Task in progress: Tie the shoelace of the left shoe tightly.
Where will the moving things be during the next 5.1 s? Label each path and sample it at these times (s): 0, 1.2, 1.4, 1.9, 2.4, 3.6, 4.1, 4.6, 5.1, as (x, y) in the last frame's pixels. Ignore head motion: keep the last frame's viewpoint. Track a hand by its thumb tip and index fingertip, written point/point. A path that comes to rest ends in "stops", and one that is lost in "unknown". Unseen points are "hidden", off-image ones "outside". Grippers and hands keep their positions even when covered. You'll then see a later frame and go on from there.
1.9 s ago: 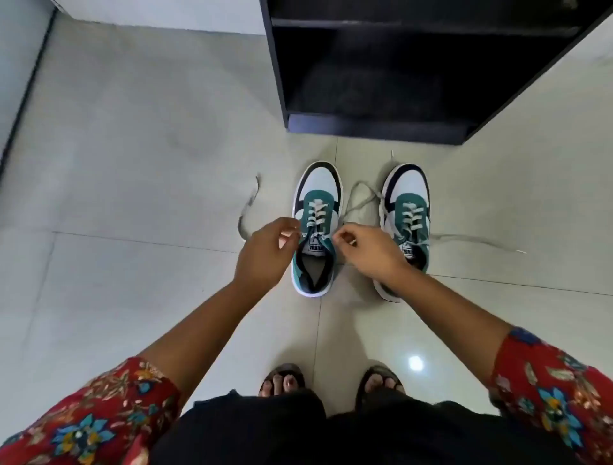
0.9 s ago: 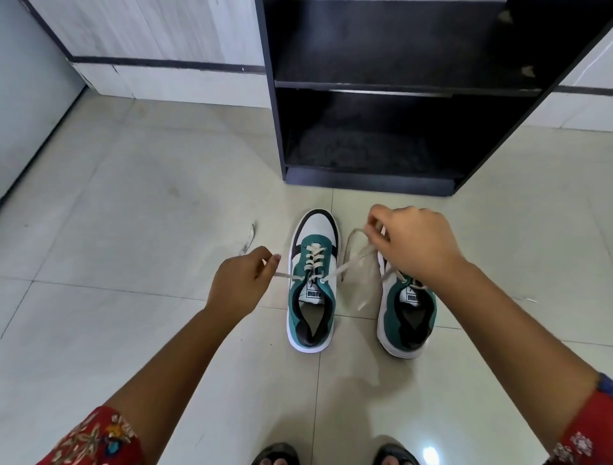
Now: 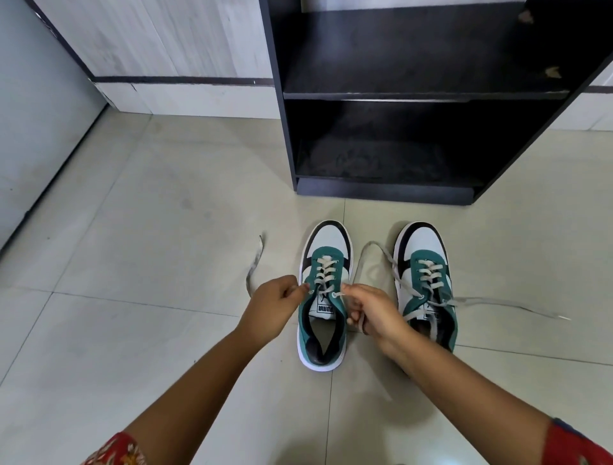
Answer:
left hand: (306, 284)/(288, 302) (293, 291)/(309, 290) (303, 282)/(318, 278) (297, 282)/(308, 284) (309, 262)/(324, 261) (309, 255)/(307, 279) (307, 244)/(310, 255) (254, 277)/(248, 284) (303, 289)/(305, 288)
right hand: (339, 286)/(350, 299) (353, 300)/(347, 311) (344, 287)/(339, 289) (354, 282)/(340, 282) (322, 281)/(327, 296) (331, 295)/(328, 257) (342, 261)/(338, 271) (413, 311)/(402, 302) (329, 306)/(344, 312)

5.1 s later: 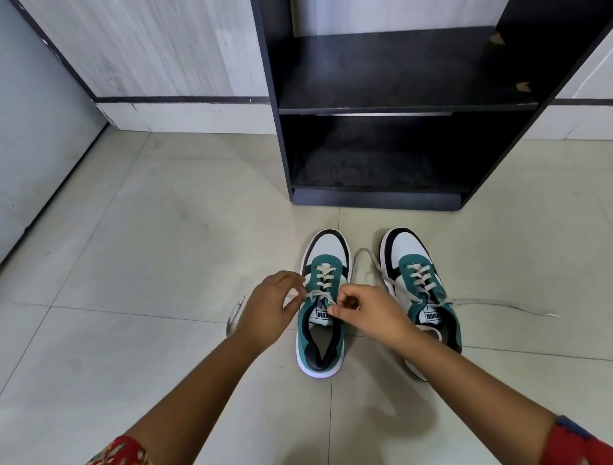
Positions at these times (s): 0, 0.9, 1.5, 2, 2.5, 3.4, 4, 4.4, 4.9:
left hand: (301, 293)/(303, 292) (297, 298)/(300, 300) (285, 284)/(297, 292) (297, 278)/(302, 287) (312, 272)/(326, 279) (326, 285)/(321, 277) (312, 288)/(325, 278) (315, 286)/(298, 279) (307, 278)/(306, 284)
right hand: (327, 308)/(342, 313) (347, 303)/(344, 317) (347, 288)/(346, 304) (347, 270)/(339, 275) (336, 274)/(334, 268) (327, 280)/(324, 274) (328, 270)/(320, 277) (337, 275)/(335, 289) (345, 293)/(335, 291)

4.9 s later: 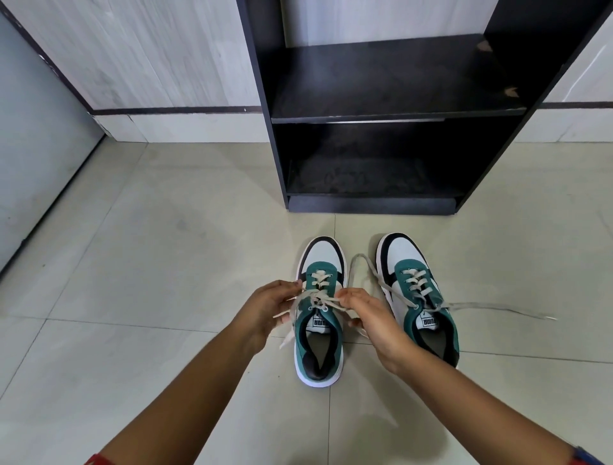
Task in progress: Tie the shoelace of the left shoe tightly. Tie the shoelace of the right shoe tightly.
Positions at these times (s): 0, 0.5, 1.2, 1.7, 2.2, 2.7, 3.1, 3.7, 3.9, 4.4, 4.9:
teal and white laced sneaker: (320, 311) (319, 311) (320, 310) (320, 311) (302, 293) stops
left hand: (302, 285)/(301, 291) (283, 288)/(280, 298) (287, 305)/(277, 310) (270, 289)/(286, 304) (286, 279)/(271, 272) (401, 307)/(408, 282) (406, 306)/(398, 302) (384, 291)/(391, 295) (369, 296)/(375, 302) (382, 291)/(379, 272) (409, 293)/(415, 287)
right hand: (340, 300)/(330, 299) (360, 289)/(372, 305) (345, 294)/(349, 302) (342, 319)/(356, 298) (331, 295)/(331, 282) (436, 338)/(442, 300) (431, 319)/(438, 312) (466, 311)/(486, 333) (466, 322)/(494, 341) (471, 313)/(470, 320) (442, 310)/(432, 303)

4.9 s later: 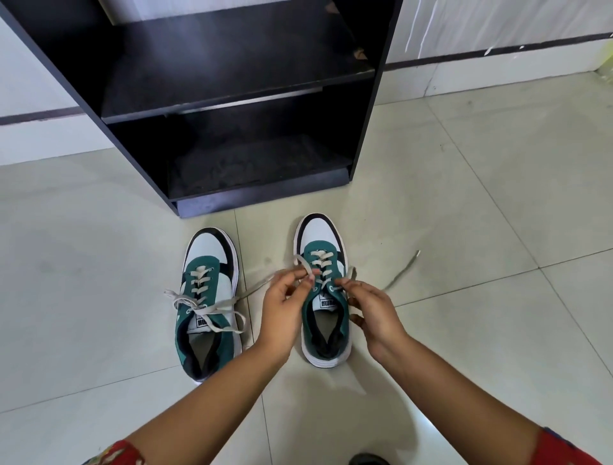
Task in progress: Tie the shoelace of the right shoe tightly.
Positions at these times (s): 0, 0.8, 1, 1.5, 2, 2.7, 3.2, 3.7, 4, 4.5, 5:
left hand: (309, 277)/(314, 269) (312, 259)/(324, 267) (312, 255)/(307, 263) (311, 266)/(315, 286) (300, 252)/(284, 273) (303, 287)/(304, 284) (306, 286)/(304, 288) (294, 290)/(294, 294) (294, 288)/(291, 294) (291, 264)/(292, 277) (298, 258)/(319, 263)
right hand: (342, 284)/(333, 281) (322, 264)/(315, 281) (330, 272)/(320, 277) (320, 285)/(313, 256) (378, 235)/(399, 259) (331, 296)/(335, 296) (345, 283)/(345, 290) (347, 294)/(342, 294) (344, 295)/(340, 296) (357, 257)/(358, 272) (339, 265)/(320, 263)

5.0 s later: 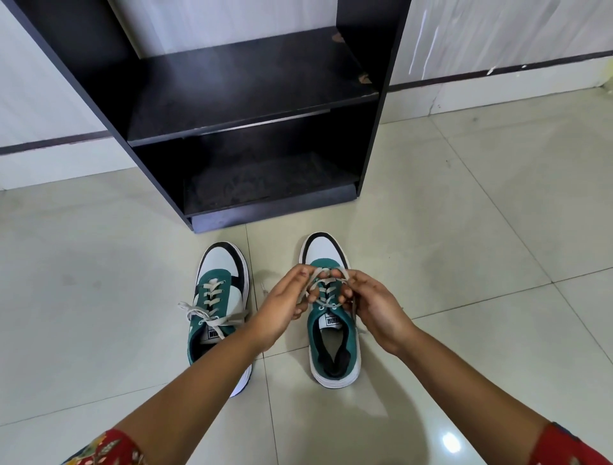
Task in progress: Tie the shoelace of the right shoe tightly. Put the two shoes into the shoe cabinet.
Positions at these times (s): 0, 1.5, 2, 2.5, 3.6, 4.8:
left hand: (307, 270)/(327, 276) (317, 286)/(315, 281) (322, 287)/(308, 288) (287, 278)/(288, 289) (292, 311)/(287, 303) (249, 371)/(230, 338)
right hand: (347, 277)/(328, 275) (333, 271)/(333, 284) (328, 298)/(332, 296) (367, 297)/(350, 297) (361, 296)/(365, 299) (323, 369)/(329, 326)

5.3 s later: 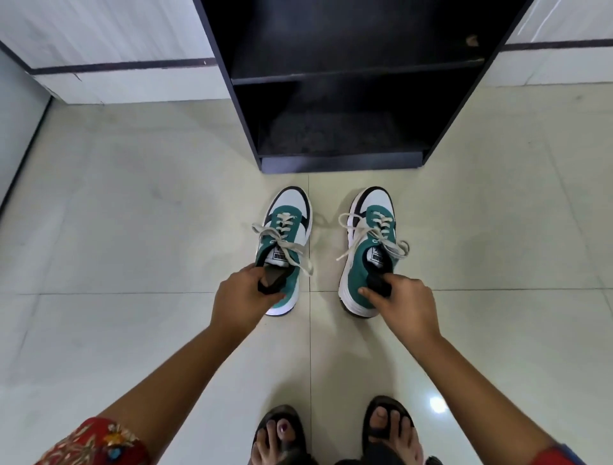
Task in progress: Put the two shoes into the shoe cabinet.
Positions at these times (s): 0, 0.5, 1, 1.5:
teal and white laced sneaker: (284, 249) outside outside outside
teal and white laced sneaker: (370, 251) outside outside outside
right hand: (362, 286)/(377, 288) (582, 174)/outside outside outside

